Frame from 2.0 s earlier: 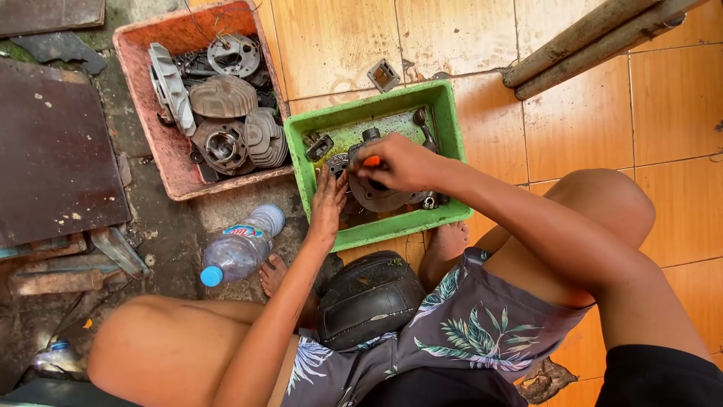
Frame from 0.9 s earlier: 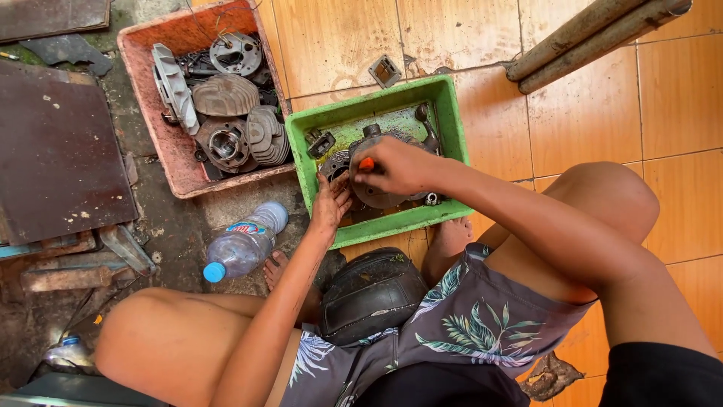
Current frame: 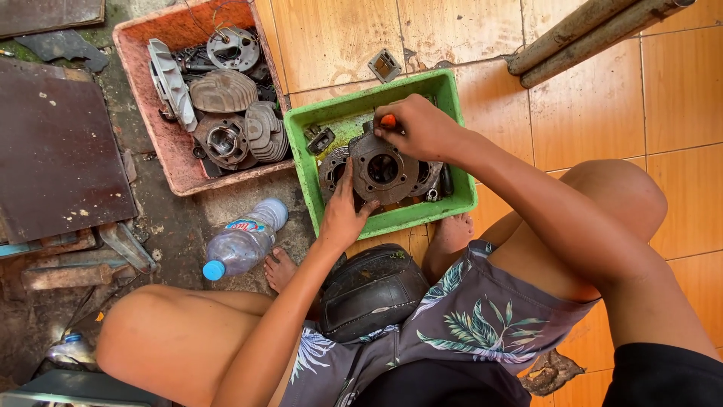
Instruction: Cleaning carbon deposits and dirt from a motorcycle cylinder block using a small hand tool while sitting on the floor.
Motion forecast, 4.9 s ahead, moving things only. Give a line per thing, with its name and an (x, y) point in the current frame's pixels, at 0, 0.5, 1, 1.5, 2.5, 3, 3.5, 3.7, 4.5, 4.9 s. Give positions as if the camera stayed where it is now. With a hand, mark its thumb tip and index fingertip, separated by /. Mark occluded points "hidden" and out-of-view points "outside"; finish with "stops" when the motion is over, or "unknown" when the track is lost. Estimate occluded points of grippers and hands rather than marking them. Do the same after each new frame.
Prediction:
orange-handled cleaning brush: (385, 122) (407, 117) (419, 168) (420, 161) (425, 165) (397, 183) (369, 159) (366, 167) (367, 154) (368, 156)
left hand: (377, 201)/(351, 159) (375, 204)/(370, 165) (374, 203)/(373, 174) (374, 202)/(372, 170) (372, 200)/(373, 168) (370, 206)/(344, 162) (372, 208)/(349, 168) stops
right hand: (382, 134)/(377, 129) (402, 123)/(399, 118) (417, 182)/(410, 179) (422, 167)/(413, 159) (421, 173)/(411, 171) (394, 198)/(392, 199) (364, 163)/(361, 161) (361, 182)/(360, 179) (365, 164)/(355, 157) (362, 161)/(359, 158)

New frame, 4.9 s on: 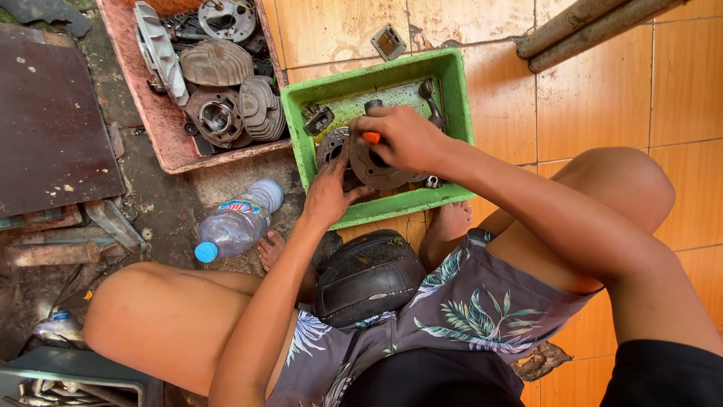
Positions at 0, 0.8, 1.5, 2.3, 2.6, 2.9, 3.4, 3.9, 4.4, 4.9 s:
orange-handled cleaning brush: (367, 136) (371, 119) (410, 81) (406, 95) (402, 102) (400, 100) (389, 88) (380, 90) stops
left hand: (371, 187)/(348, 147) (366, 186)/(344, 145) (372, 179)/(341, 137) (379, 166)/(336, 143) (374, 157)/(336, 150) (374, 159)/(339, 149) (375, 160)/(343, 148) (379, 163)/(344, 137) (378, 164)/(345, 138) (375, 170)/(340, 142)
right hand: (361, 141)/(357, 138) (364, 137)/(359, 134) (400, 90)/(404, 94) (398, 105)/(398, 108) (397, 116)/(400, 114) (402, 117)/(415, 117) (384, 97)/(383, 96) (371, 102)/(368, 99) (368, 108)/(364, 104) (365, 103)/(373, 101)

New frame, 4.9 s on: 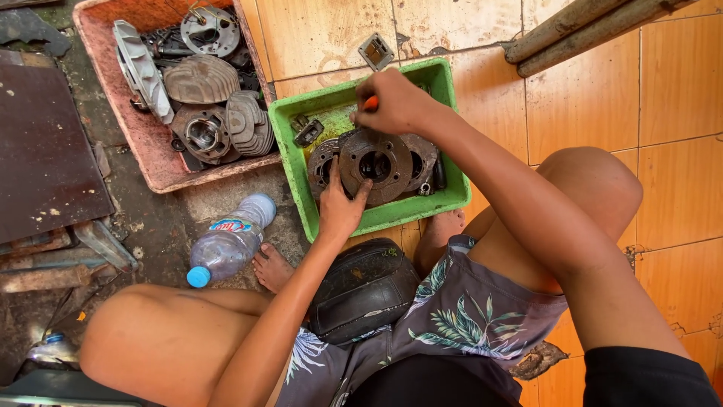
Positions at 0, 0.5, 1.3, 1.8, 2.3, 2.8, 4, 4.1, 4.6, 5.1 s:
orange-handled cleaning brush: (368, 105) (346, 134) (324, 126) (331, 107) (333, 112) (330, 120) (399, 108) (404, 107) (414, 117) (426, 117)
left hand: (369, 184)/(333, 156) (392, 214)/(382, 182) (391, 224)/(383, 182) (386, 223)/(379, 184) (385, 222)/(379, 183) (385, 222)/(380, 183) (383, 228)/(377, 181) (381, 227)/(376, 182) (383, 225)/(374, 179) (382, 220)/(375, 177)
right hand: (358, 118)/(365, 116) (345, 148)/(336, 134) (335, 136)/(337, 125) (328, 123)/(332, 113) (339, 132)/(347, 129) (329, 143)/(330, 142) (399, 124)/(403, 121) (391, 113)/(394, 115) (396, 121)/(408, 130) (409, 117)/(412, 129)

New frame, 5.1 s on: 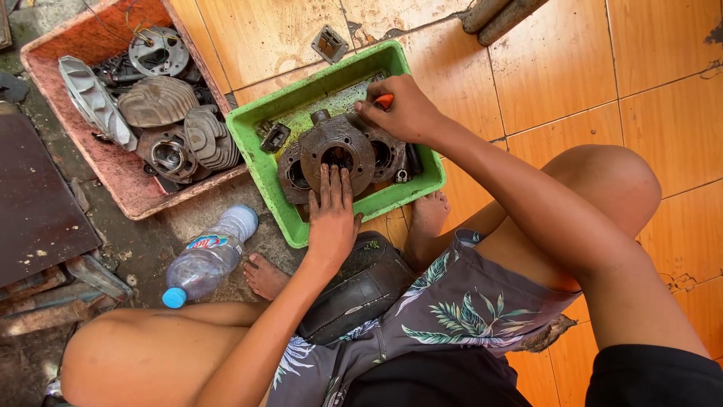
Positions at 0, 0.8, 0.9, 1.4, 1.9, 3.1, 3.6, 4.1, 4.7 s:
orange-handled cleaning brush: (381, 102) (367, 132) (368, 160) (382, 145) (382, 183) (339, 178) (331, 152) (332, 141) (345, 110)
finned metal cylinder block: (337, 157) (339, 157) (339, 157) (345, 158) (354, 154) (352, 156) stops
left hand: (361, 213)/(344, 171) (360, 215)/(345, 169) (360, 215)/(345, 169) (364, 215)/(347, 169) (353, 216)/(347, 165) (352, 209)/(306, 157) (352, 206)/(305, 157) (348, 200)/(305, 157) (344, 196)/(310, 151)
right hand: (364, 105)/(369, 117) (353, 142)/(348, 130) (358, 183)/(360, 180) (369, 161)/(378, 153) (367, 205)/(369, 201) (329, 194)/(326, 188) (315, 159)/(320, 160) (317, 158)/(320, 156) (326, 113)/(333, 114)

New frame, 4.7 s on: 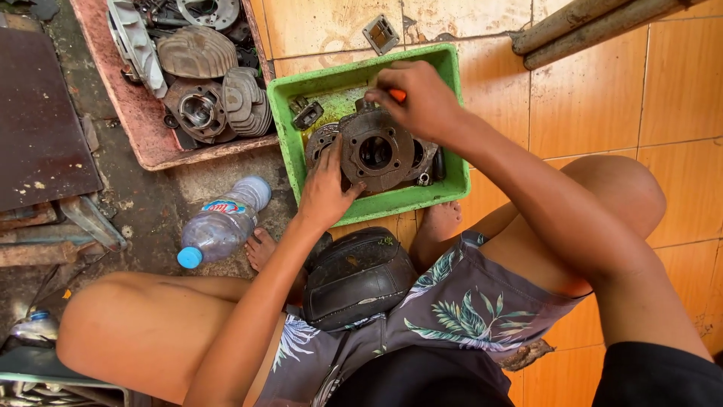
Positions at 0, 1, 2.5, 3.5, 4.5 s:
orange-handled cleaning brush: (390, 97) (414, 151) (388, 92) (404, 82) (425, 123)
finned metal cylinder block: (376, 150) (373, 147) (371, 146) (372, 145) (356, 132)
left hand: (360, 185)/(337, 133) (368, 188)/(378, 171) (379, 193)/(378, 162) (376, 197)/(378, 157) (353, 152)/(325, 138)
right hand: (369, 97)/(376, 99) (407, 169)/(404, 166) (373, 94)/(380, 102) (384, 91)/(397, 98) (374, 132)/(382, 107)

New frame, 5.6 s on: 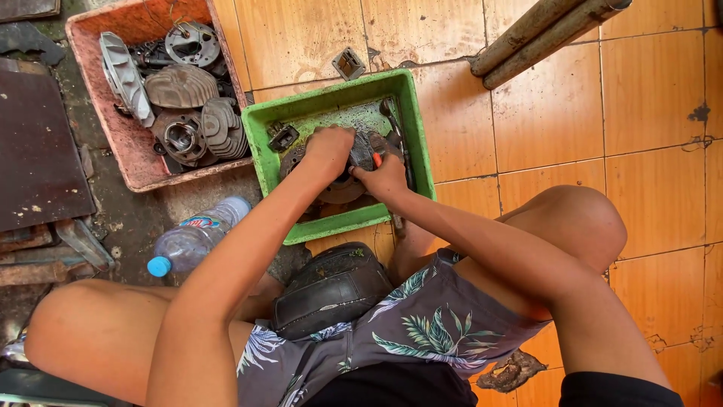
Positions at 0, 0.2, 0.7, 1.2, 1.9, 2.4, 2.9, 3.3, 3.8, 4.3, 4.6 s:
orange-handled cleaning brush: (389, 190) (385, 195) (419, 162) (388, 170) (367, 137) (402, 158) (388, 208) (402, 185) (393, 195) (399, 178) (405, 163)
finned metal cylinder block: (352, 158) (355, 157) (343, 162) (338, 166) (340, 162) (346, 161) (340, 162) stops
left hand: (333, 148)/(345, 131) (341, 139)/(352, 131) (326, 166)/(312, 159) (325, 170)/(301, 159) (324, 165)/(301, 156) (334, 206)/(338, 170) (342, 199)/(342, 170) (343, 199)/(342, 171) (343, 200)/(344, 171) (340, 199)/(342, 169) (338, 196)/(345, 167)
right hand: (357, 169)/(374, 173) (357, 169)/(371, 178) (361, 163)/(387, 146) (347, 169)/(372, 156) (360, 140)/(377, 147) (398, 166)/(399, 162) (394, 226)/(387, 217) (399, 195)/(399, 188) (393, 207)/(391, 201) (396, 184)/(391, 181) (397, 173)/(394, 171)

